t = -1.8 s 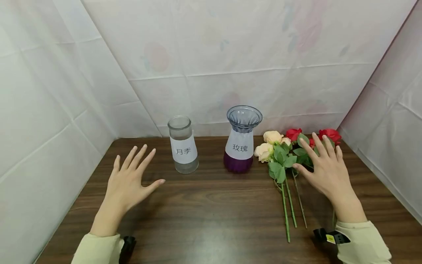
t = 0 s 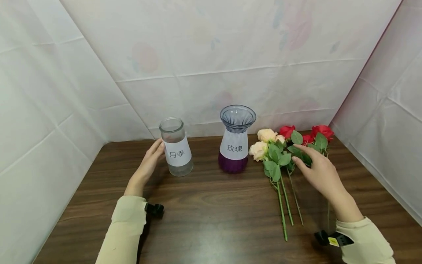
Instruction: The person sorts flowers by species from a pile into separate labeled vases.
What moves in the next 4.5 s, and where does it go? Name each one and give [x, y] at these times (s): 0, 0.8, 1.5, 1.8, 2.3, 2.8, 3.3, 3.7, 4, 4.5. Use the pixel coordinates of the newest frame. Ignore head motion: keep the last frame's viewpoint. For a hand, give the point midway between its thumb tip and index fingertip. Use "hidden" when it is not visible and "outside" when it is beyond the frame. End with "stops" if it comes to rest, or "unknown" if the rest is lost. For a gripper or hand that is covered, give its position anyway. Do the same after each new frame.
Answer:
peach rose with green stem: [278, 163] [278, 163] [278, 163] [278, 163] [279, 160] [282, 154] [287, 150] [290, 146] [294, 145] [290, 140]
right hand: [289, 152] [283, 175] [276, 183] [277, 183] [279, 180] [281, 175] [284, 170] [279, 169] [276, 168] [266, 160]

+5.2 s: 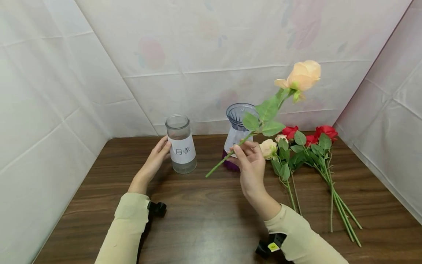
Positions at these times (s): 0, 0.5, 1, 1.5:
peach rose with green stem: [260, 128] [235, 108] [231, 89] [227, 71]
right hand: [233, 145] [210, 128] [205, 107] [201, 90]

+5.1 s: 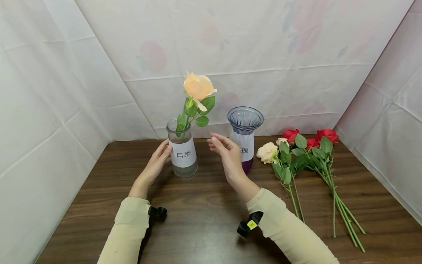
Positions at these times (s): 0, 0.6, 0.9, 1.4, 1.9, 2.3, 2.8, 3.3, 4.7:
right hand: [206, 137] [231, 147] [248, 150] [275, 156] [285, 171] [289, 180] [292, 185] [287, 189] [291, 186]

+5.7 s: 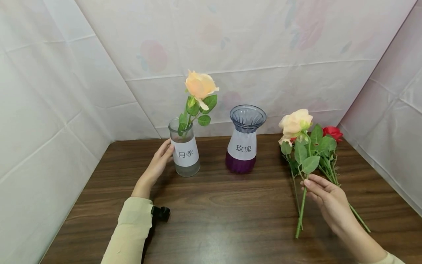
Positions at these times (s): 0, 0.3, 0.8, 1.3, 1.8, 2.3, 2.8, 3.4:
cream rose with green stem: [308, 161] [311, 155] [309, 147] [300, 132] [280, 120] [255, 100] [235, 84] [233, 72]
right hand: [302, 180] [303, 176] [297, 164] [283, 145] [263, 133] [238, 117] [218, 102] [214, 87]

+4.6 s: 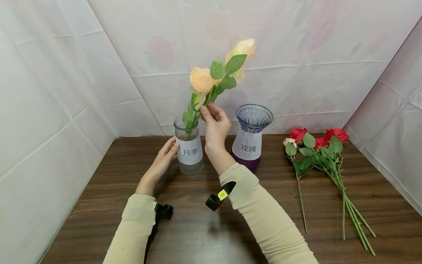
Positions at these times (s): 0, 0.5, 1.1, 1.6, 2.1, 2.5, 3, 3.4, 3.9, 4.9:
cream rose with green stem: [214, 89] [207, 91] stops
right hand: [198, 104] [192, 109] [190, 113] [195, 117] [203, 121] [209, 129] [229, 141] [253, 145] [277, 152] [296, 177]

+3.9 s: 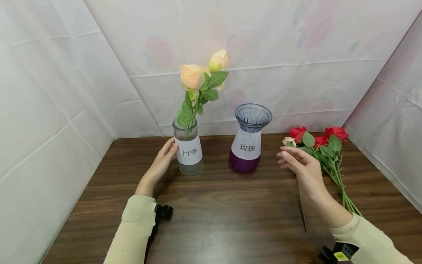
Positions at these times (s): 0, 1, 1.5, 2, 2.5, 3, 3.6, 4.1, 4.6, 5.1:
pale pink rosebud with thin brown stem: [290, 144] [290, 144] [290, 144] [295, 171] [297, 172] [304, 164] [307, 152] [303, 142] [285, 130] [264, 122]
right hand: [276, 151] [296, 176] [298, 181] [293, 183] [295, 185] [295, 178] [296, 168] [287, 158] [267, 146] [246, 136]

